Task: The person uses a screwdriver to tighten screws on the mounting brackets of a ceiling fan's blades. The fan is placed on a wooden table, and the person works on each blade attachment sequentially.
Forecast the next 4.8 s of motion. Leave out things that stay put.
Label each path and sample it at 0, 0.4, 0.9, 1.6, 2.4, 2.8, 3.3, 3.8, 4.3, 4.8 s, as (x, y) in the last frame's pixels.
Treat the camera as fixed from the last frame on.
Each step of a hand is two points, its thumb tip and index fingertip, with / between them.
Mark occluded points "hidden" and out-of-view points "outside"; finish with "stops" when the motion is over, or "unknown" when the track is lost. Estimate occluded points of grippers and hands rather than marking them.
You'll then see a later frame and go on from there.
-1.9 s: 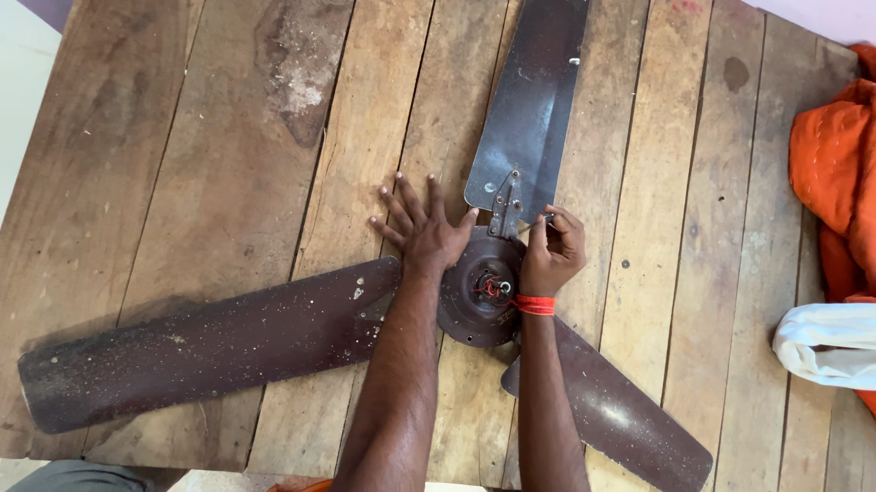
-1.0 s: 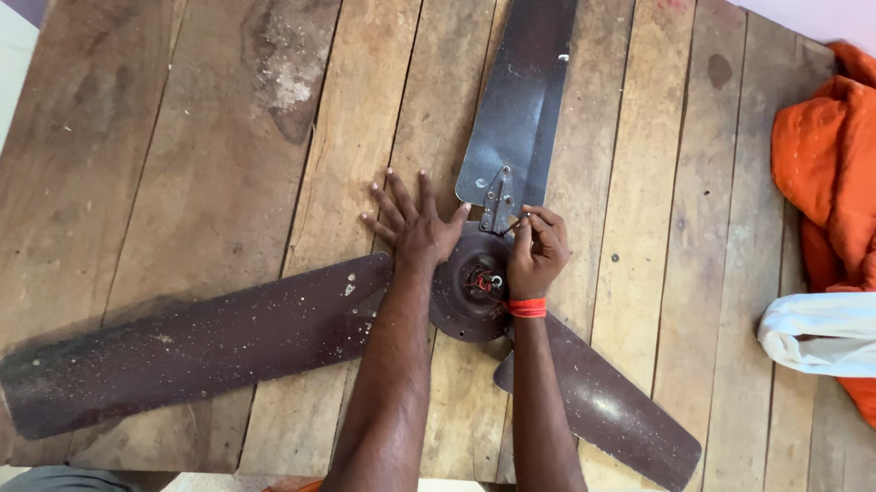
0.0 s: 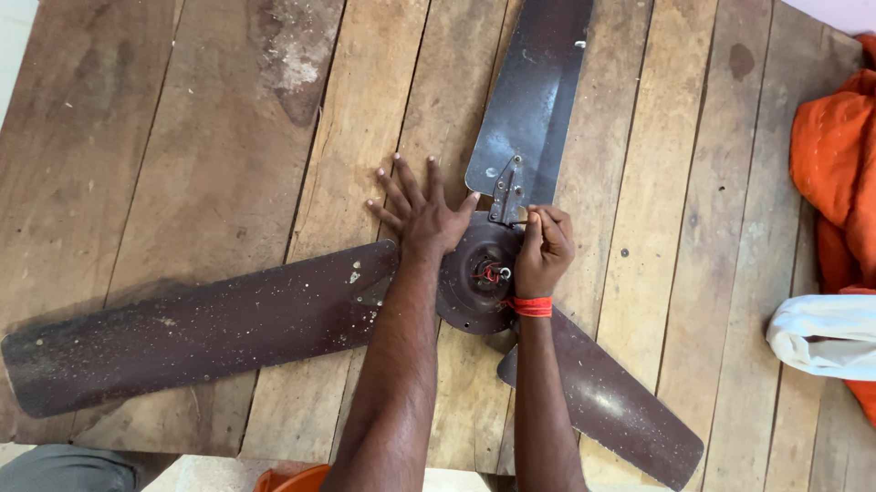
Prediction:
small metal screwdriver tool: (528, 219) (525, 219) (536, 219) (531, 218) (531, 220) (532, 223) (530, 223) (532, 223) (584, 304) (560, 319)
right hand: (534, 214)/(530, 208) (522, 215)/(526, 221) (548, 214)/(551, 203) (543, 213)/(546, 195) (524, 211)/(538, 209) (532, 211)/(541, 201) (528, 212)/(529, 216) (532, 214)/(541, 219) (590, 294)/(587, 292) (559, 321)/(565, 309)

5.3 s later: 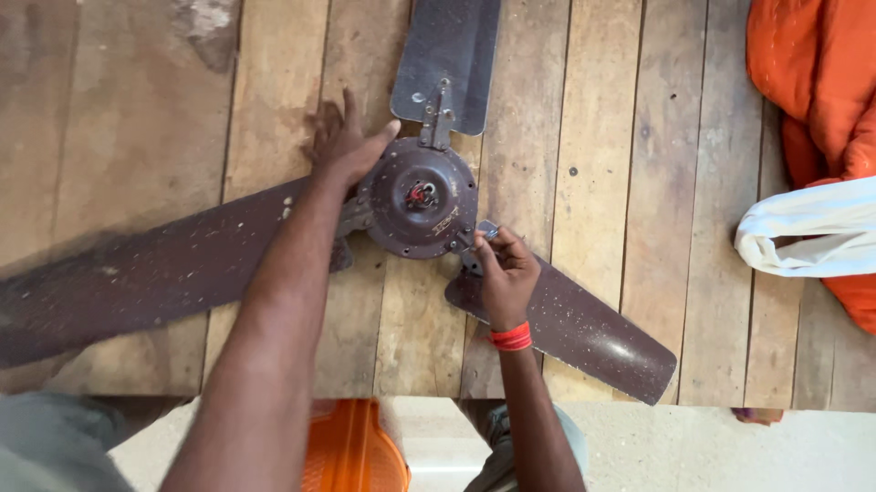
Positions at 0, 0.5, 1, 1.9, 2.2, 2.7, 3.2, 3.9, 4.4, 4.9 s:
small metal screwdriver tool: (483, 234) (489, 252) (483, 241) (474, 238) (471, 239) (470, 238) (467, 239) (459, 236) (456, 249) (451, 240)
left hand: (395, 126)/(342, 90) (439, 279)/(422, 228) (434, 274)/(425, 231) (435, 277)/(426, 233) (434, 279)/(425, 234) (434, 280)/(425, 234) (433, 280)/(425, 234) (431, 283)/(423, 240) stops
right hand: (482, 242)/(488, 228) (491, 254)/(498, 242) (481, 244)/(490, 233) (468, 240)/(473, 230) (466, 240)/(471, 225) (464, 242)/(471, 232) (459, 239)/(470, 231) (466, 246)/(460, 236) (453, 249)/(466, 243) (461, 245)/(468, 241)

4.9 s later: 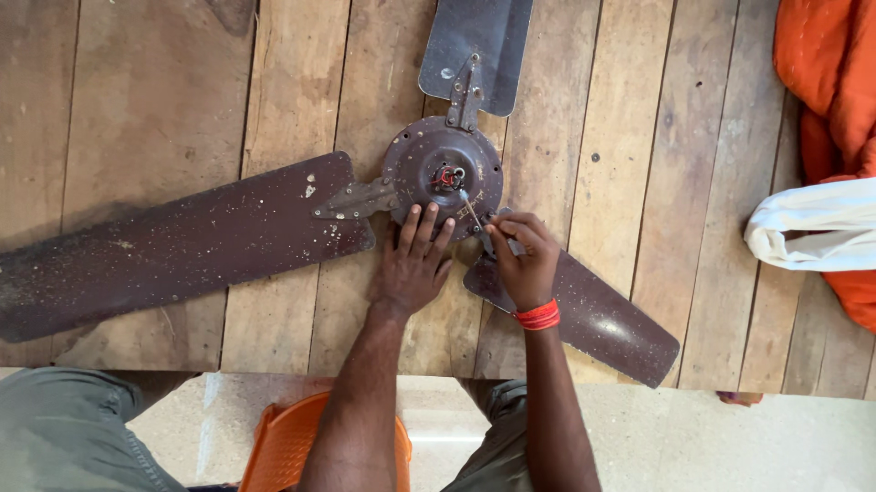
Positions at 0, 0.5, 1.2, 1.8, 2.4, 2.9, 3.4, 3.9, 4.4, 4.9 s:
small metal screwdriver tool: (479, 221) (457, 218) (443, 223) (528, 223) (526, 220) (540, 220) (514, 213) stops
left hand: (454, 263)/(450, 220) (451, 262)/(450, 221) (454, 260)/(444, 225) (458, 267)/(456, 224) (470, 299)/(456, 223) (472, 288)/(458, 223) stops
right hand: (490, 227)/(497, 224) (466, 226)/(472, 215) (442, 229)/(448, 219) (523, 221)/(529, 213) (529, 220)/(533, 214) (547, 220)/(550, 215) (519, 220)/(522, 216) stops

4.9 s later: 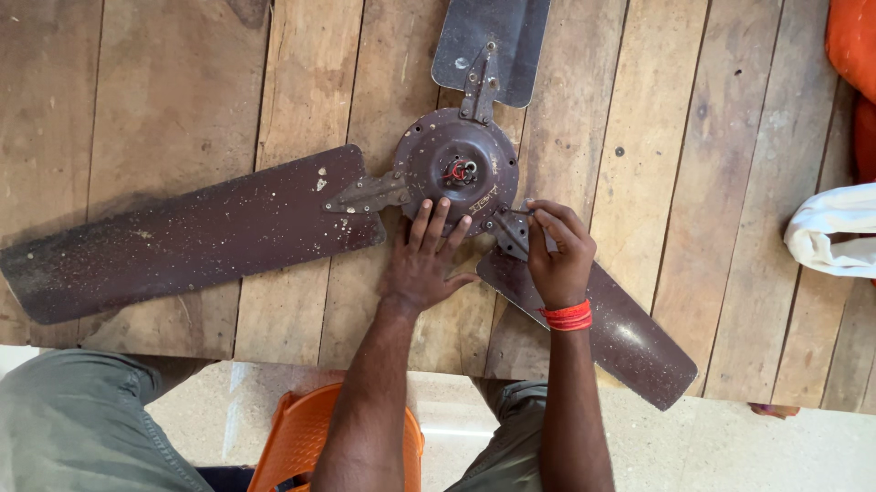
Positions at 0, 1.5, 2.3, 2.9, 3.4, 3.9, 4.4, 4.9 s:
small metal screwdriver tool: (523, 212) (515, 214) (507, 217) (522, 212) (565, 224) (520, 235) stops
right hand: (533, 217)/(534, 208) (513, 211)/(524, 205) (499, 219)/(509, 208) (530, 214)/(531, 206) (577, 226)/(563, 219) (498, 253)/(517, 223) (499, 251)/(512, 226) (496, 252)/(512, 214)

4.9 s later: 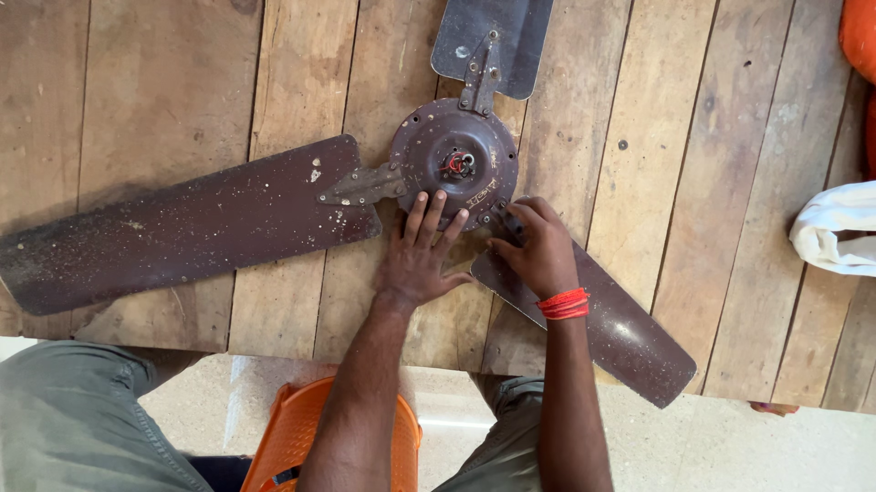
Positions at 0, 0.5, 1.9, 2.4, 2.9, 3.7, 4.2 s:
small metal screwdriver tool: (512, 225) (512, 226) (522, 207) (519, 205) (514, 199) (519, 201) (518, 205)
right hand: (491, 243)/(508, 205) (494, 244)/(507, 211) (528, 209)/(529, 204) (529, 212)/(520, 194) (530, 200)/(525, 195) (525, 203)/(530, 190) (517, 206)/(523, 189)

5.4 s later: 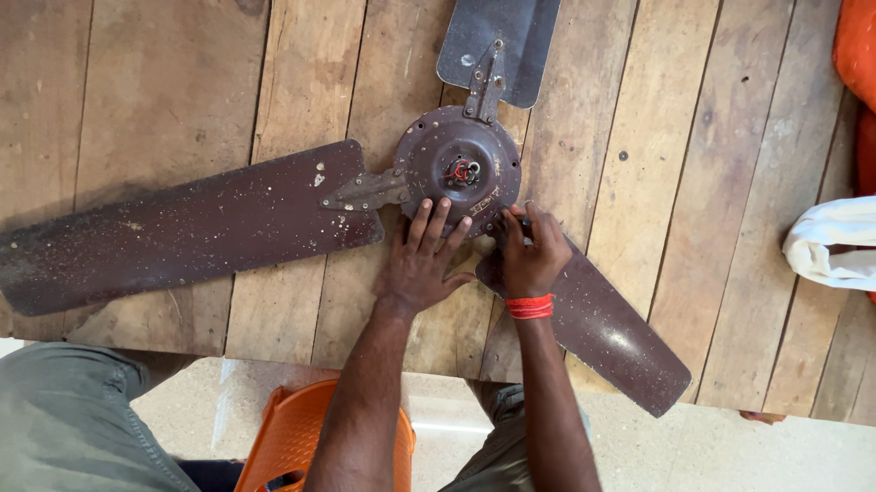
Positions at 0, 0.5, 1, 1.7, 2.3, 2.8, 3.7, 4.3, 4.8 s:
small metal screwdriver tool: (521, 223) (521, 220) (516, 215) (538, 243) (511, 233) (486, 207) (468, 203) (467, 197) (467, 195)
left hand: (474, 282)/(467, 220) (475, 281)/(468, 219) (477, 282)/(469, 219) (478, 287)/(471, 224) (475, 283)/(456, 225) (451, 209)/(440, 185) (450, 194)/(445, 185) (445, 193)/(439, 184) (446, 189)/(442, 183)
right hand: (510, 213)/(524, 202) (510, 210)/(526, 195) (512, 212)/(514, 199) (536, 240)/(549, 220) (507, 233)/(509, 224) (492, 219)/(502, 208) (464, 203)/(475, 213) (468, 203)/(476, 205) (466, 200)/(474, 206)

